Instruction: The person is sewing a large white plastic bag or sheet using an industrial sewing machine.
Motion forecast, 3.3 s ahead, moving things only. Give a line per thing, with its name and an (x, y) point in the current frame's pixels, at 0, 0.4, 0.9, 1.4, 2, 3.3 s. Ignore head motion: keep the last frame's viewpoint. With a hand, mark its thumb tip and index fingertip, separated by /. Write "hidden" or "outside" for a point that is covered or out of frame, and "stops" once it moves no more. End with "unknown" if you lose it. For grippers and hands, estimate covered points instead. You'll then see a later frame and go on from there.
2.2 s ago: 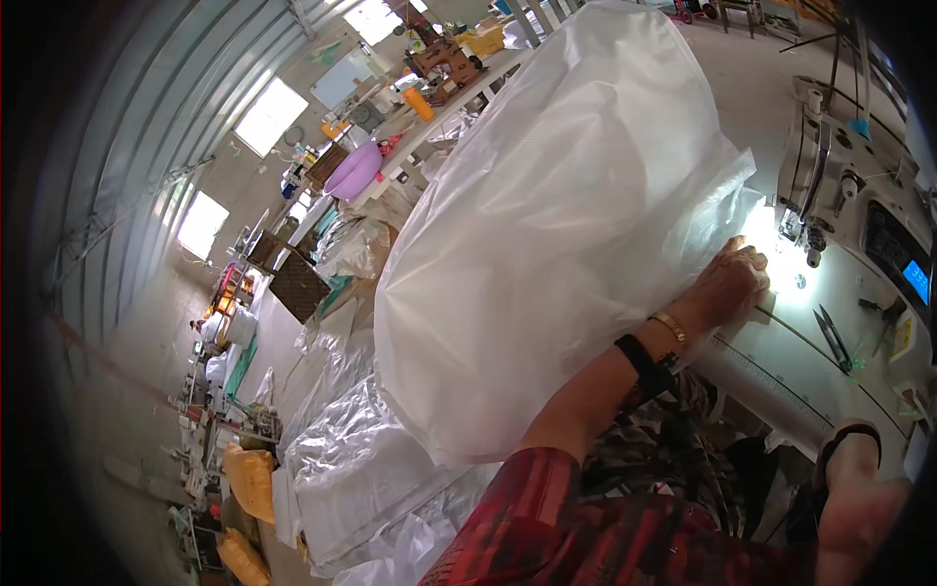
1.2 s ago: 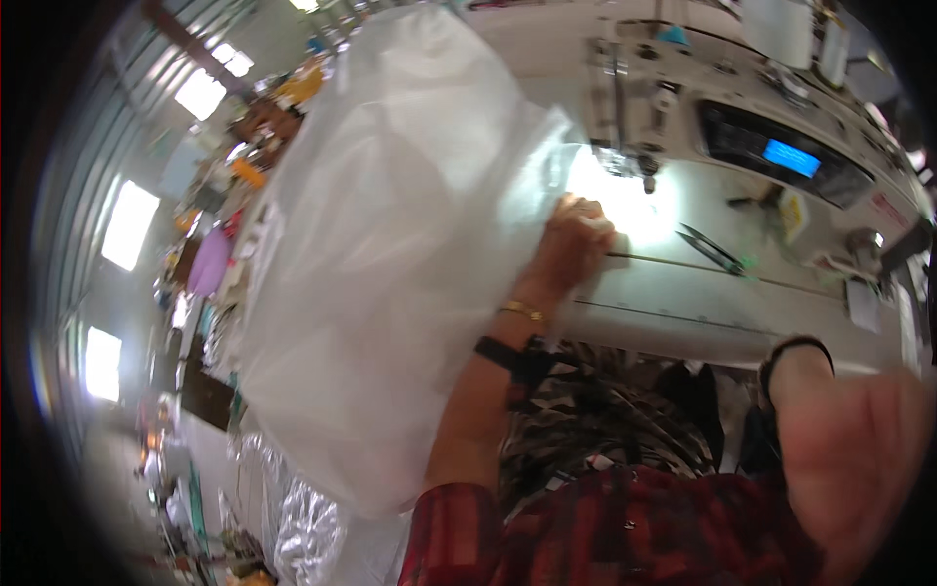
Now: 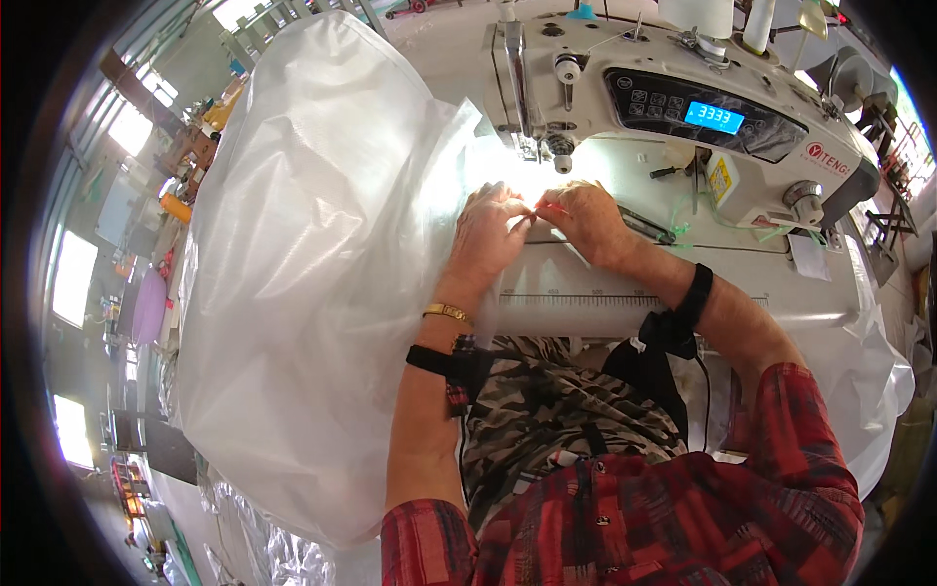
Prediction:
large white plastic bag with clear liner: (319, 271) (320, 269) (320, 265) (318, 255) (326, 248) (303, 261)
left hand: (527, 220)/(526, 213) (525, 204)/(520, 203) (519, 203)/(510, 190) (517, 205)/(516, 199) (508, 196)/(496, 176) (488, 183)/(487, 152)
right hand: (539, 215)/(540, 211) (543, 203)/(555, 205) (550, 208)/(554, 193) (549, 210)/(554, 206) (561, 224)/(560, 219) (560, 218)/(566, 214)

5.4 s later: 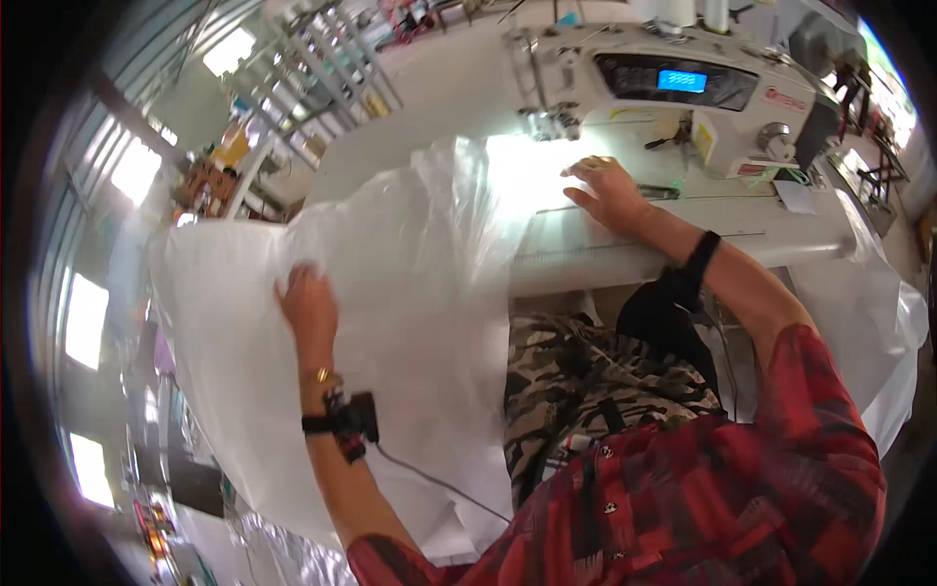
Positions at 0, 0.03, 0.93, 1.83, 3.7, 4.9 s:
large white plastic bag with clear liner: (366, 330) (354, 332) (347, 334) (376, 341) (381, 367) (383, 355)
left hand: (323, 279)/(314, 269) (333, 270)/(325, 262) (357, 256)/(338, 249) (325, 306)/(308, 301) (555, 364)/(552, 356) (579, 388)/(582, 354)
right hand: (570, 194)/(566, 178) (567, 212)/(560, 196) (459, 386)/(468, 379) (565, 401)/(561, 409) (581, 261)/(564, 255) (559, 202)/(557, 198)

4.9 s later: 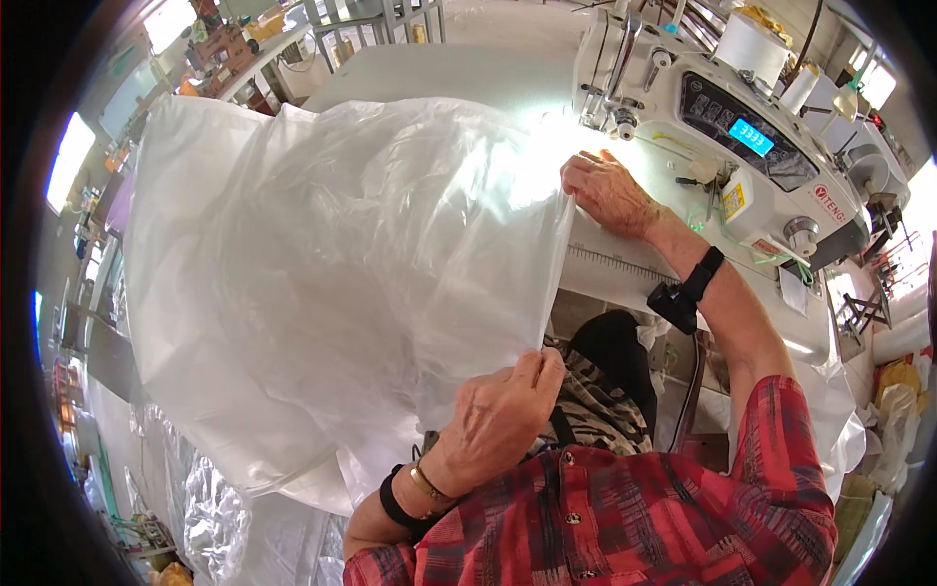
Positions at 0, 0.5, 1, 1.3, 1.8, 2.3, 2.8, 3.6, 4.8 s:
large white plastic bag with clear liner: (337, 278) (341, 277) (335, 273) (340, 255) (329, 216) (339, 226) (323, 242) (346, 271) (357, 294)
left hand: (535, 388)/(550, 353) (515, 390)/(531, 344) (529, 365)/(538, 342) (525, 337)/(534, 320) (553, 216)/(551, 214) (476, 201)/(453, 170) (475, 182)/(452, 150) (479, 192)/(458, 165) (509, 372)/(499, 366)
right hand: (576, 193)/(577, 189) (572, 194)/(573, 189) (564, 205)/(573, 199) (562, 211)/(576, 199) (570, 212)/(572, 206) (582, 199)/(580, 188) (487, 341)/(489, 350) (562, 384)/(564, 390) (563, 378)/(583, 370)

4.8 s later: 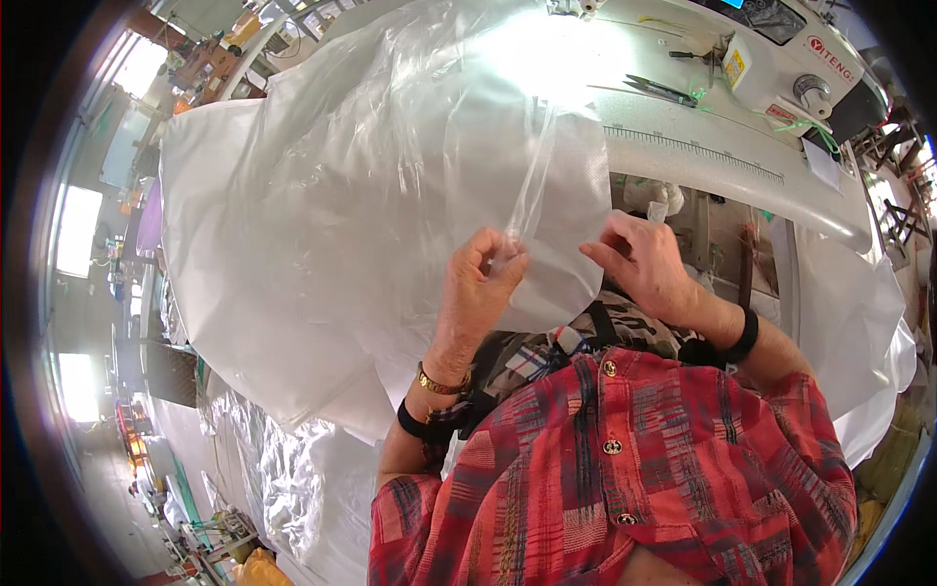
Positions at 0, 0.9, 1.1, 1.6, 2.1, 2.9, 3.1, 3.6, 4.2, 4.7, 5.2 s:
large white plastic bag with clear liner: (366, 205) (372, 214) (372, 218) (371, 217) (372, 214) (355, 220) (345, 197) (346, 210) (348, 205) (368, 163) (365, 144)
left hand: (527, 256)/(517, 251) (515, 268)/(507, 267) (505, 274)/(498, 262) (502, 269)/(500, 269) (563, 290)/(557, 292) (515, 285)/(514, 290) (490, 273)/(481, 269) (523, 316)/(519, 315) (510, 309)/(514, 285) (518, 307)/(534, 284) (535, 217)/(544, 210)
right hand: (584, 255)/(607, 248) (534, 259)/(537, 276) (534, 260)/(537, 276) (541, 255)/(540, 266) (589, 274)/(581, 277) (555, 292)/(548, 278) (482, 244)/(464, 232) (576, 223)/(564, 207) (564, 83)/(558, 83) (551, 85)/(549, 74) (555, 99)/(572, 91)

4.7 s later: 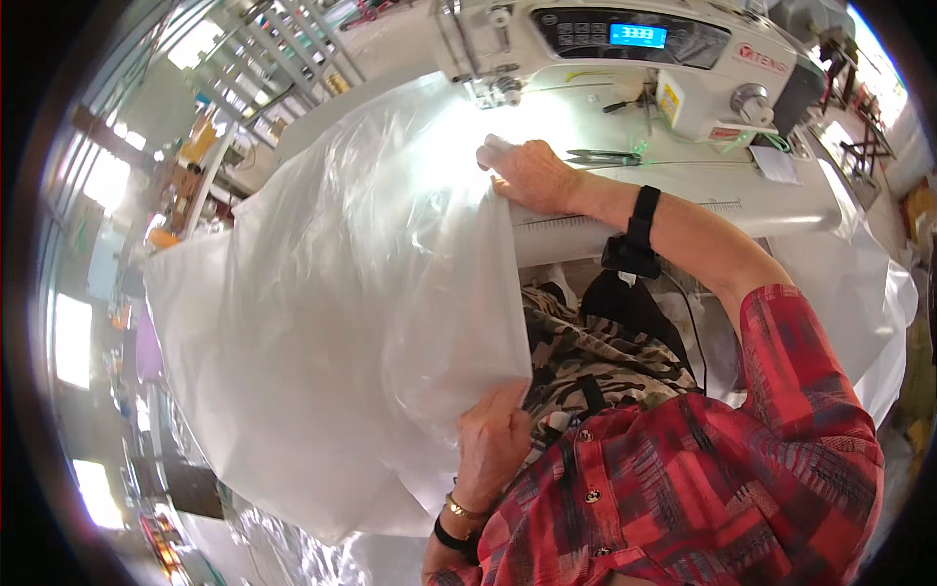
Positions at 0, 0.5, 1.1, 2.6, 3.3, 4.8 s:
large white plastic bag with clear liner: (344, 308) (336, 289) (314, 282) (325, 297) (326, 300) (355, 336)
left hand: (514, 410)/(524, 386) (510, 326)/(516, 316) (492, 183)/(487, 196) (402, 246)/(381, 222) (407, 247)/(385, 221) (520, 389)/(521, 393)
right hand: (495, 181)/(491, 169) (503, 195)/(516, 180) (513, 202)/(511, 191) (447, 341)/(434, 349) (498, 407)/(511, 417) (551, 411)/(558, 408)

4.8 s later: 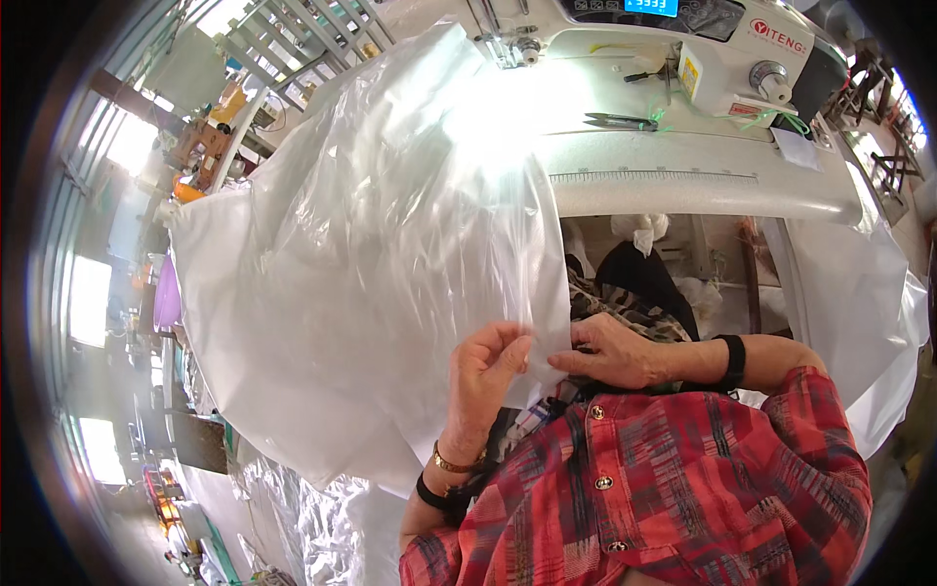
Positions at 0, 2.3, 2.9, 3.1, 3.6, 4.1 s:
large white plastic bag with clear liner: (366, 271) (350, 251) (354, 218) (346, 209) (349, 215) (354, 250)
left hand: (522, 337)/(523, 343) (502, 359)/(508, 331) (511, 248)/(516, 248) (514, 195)/(512, 205) (550, 195)/(550, 166) (538, 353)/(545, 330)
right hand: (551, 363)/(560, 364) (525, 164)/(514, 153) (524, 148)/(533, 139) (526, 151)/(531, 142) (521, 137)/(524, 121) (557, 249)/(563, 218)

